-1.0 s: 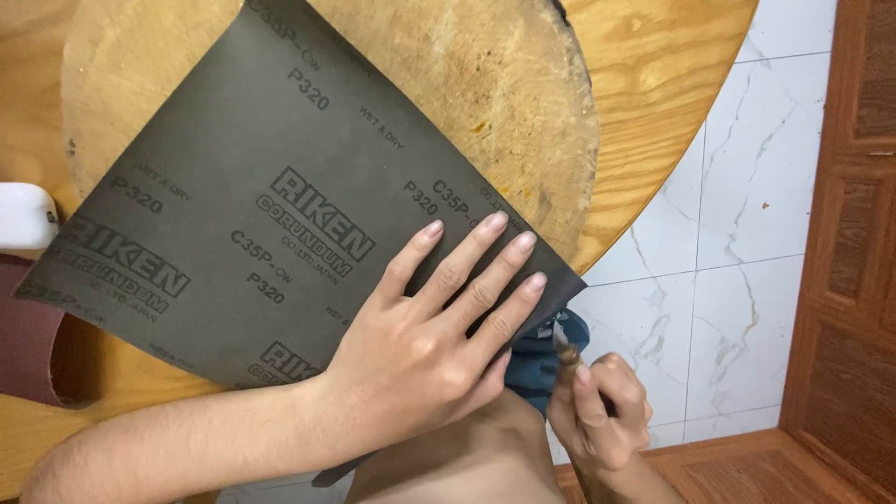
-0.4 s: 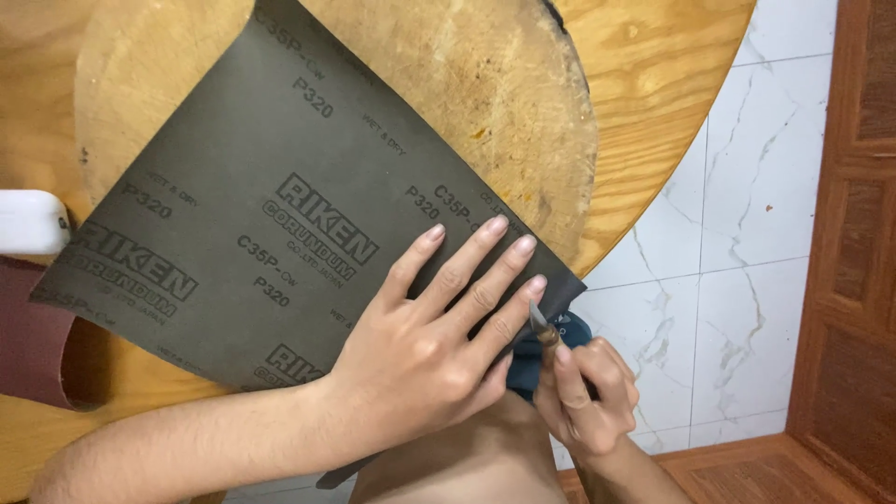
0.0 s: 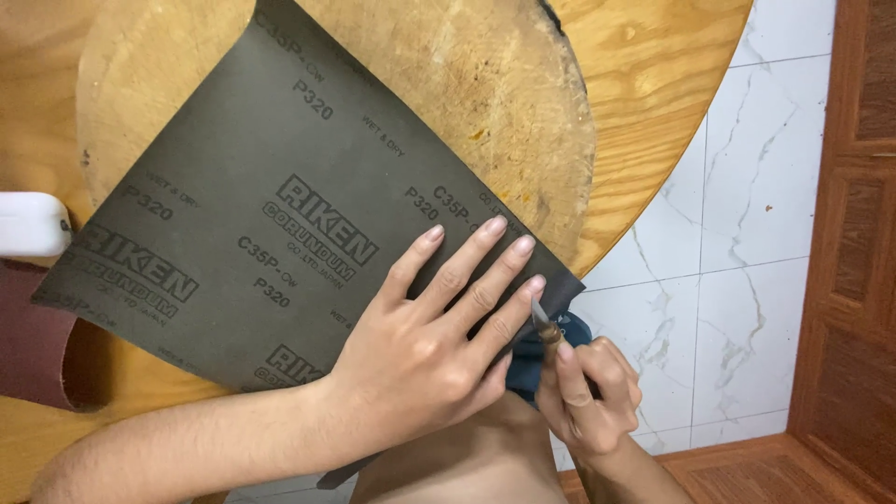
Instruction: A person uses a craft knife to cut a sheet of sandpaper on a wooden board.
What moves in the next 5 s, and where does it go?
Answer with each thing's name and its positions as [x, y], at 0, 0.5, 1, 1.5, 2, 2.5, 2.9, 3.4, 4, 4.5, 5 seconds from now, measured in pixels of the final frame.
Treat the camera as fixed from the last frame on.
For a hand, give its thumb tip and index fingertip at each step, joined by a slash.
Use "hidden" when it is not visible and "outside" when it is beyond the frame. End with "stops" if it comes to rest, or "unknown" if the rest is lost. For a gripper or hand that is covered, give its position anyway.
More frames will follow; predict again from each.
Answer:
wooden-handled craft knife: [553, 339] [555, 356] [560, 359] [550, 342] [557, 352] [553, 333] [555, 332] [573, 341] [593, 348] [597, 337] [585, 334]
right hand: [557, 345]/[565, 350] [560, 351]/[566, 364] [569, 360]/[571, 364] [556, 372]/[566, 336] [562, 382]/[569, 351] [552, 361]/[569, 332] [551, 363]/[575, 334] [571, 368]/[591, 340] [578, 366]/[614, 351] [609, 339]/[592, 348] [597, 342]/[579, 347]

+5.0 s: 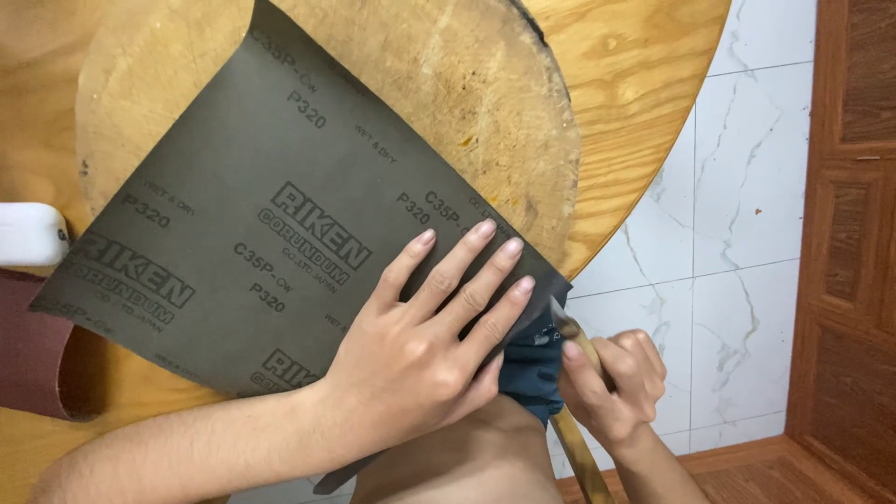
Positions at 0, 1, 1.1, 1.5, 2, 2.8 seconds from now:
wooden-handled craft knife: [574, 333] [583, 333] [565, 317] [569, 316] [584, 323] [580, 334]
right hand: [586, 341]/[567, 346] [591, 363]/[594, 318] [572, 346]/[579, 302] [573, 347]/[578, 302] [589, 322]/[589, 331] [600, 337]/[575, 345]

